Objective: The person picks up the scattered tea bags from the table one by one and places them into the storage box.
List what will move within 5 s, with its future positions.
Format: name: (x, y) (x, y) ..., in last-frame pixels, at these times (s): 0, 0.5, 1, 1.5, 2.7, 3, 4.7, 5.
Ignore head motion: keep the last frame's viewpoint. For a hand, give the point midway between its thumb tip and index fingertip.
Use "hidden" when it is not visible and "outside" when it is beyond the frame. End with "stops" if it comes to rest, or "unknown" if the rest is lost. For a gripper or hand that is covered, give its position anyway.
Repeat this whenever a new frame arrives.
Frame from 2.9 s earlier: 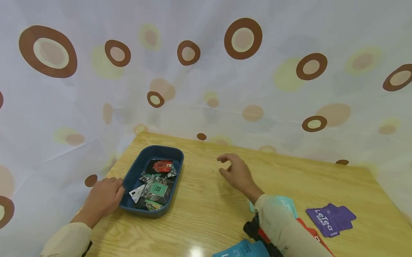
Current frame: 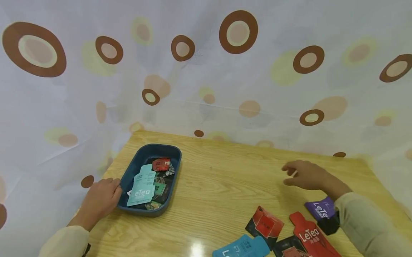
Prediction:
purple LeTea pouch: (322, 209) (320, 208) (318, 208) (297, 195) (180, 167) (163, 174) (158, 177) (158, 177)
red LeTea pouch: (312, 237) (312, 237) (312, 237) (312, 237) (312, 237) (312, 237) (313, 236) (280, 209)

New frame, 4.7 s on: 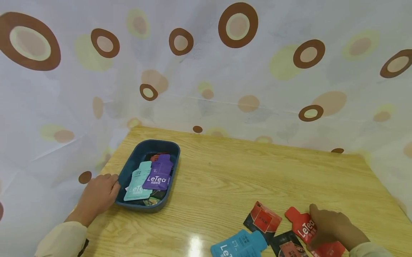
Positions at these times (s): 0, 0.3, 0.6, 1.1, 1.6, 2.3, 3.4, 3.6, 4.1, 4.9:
red LeTea pouch: (310, 231) (280, 206) (245, 178) (164, 169) (145, 166) stops
black and pinkish-red tea packet: (288, 246) (288, 246) (288, 246) (288, 246) (288, 246) (288, 246) (266, 206) (263, 200) (167, 176) (148, 191)

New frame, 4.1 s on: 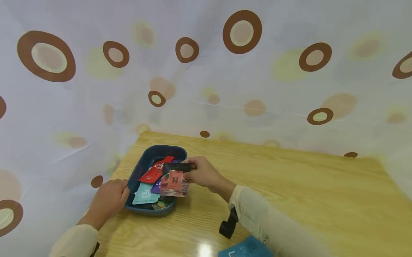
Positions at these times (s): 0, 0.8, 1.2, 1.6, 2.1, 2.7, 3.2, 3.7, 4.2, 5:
black and pinkish-red tea packet: (175, 180) (156, 195) stops
black and bright red tea packet: (270, 225) (270, 225) (265, 226) (262, 212) (220, 173) (171, 168) (166, 163) stops
blue LeTea pouch: (245, 249) (245, 249) (245, 249) (245, 249) (245, 249) (245, 249) (245, 249) (240, 245) (231, 231) (179, 171)
right hand: (188, 170) (251, 183) (278, 215) (270, 207) (231, 171) (191, 161) (230, 205) (242, 242) (242, 228) (197, 170)

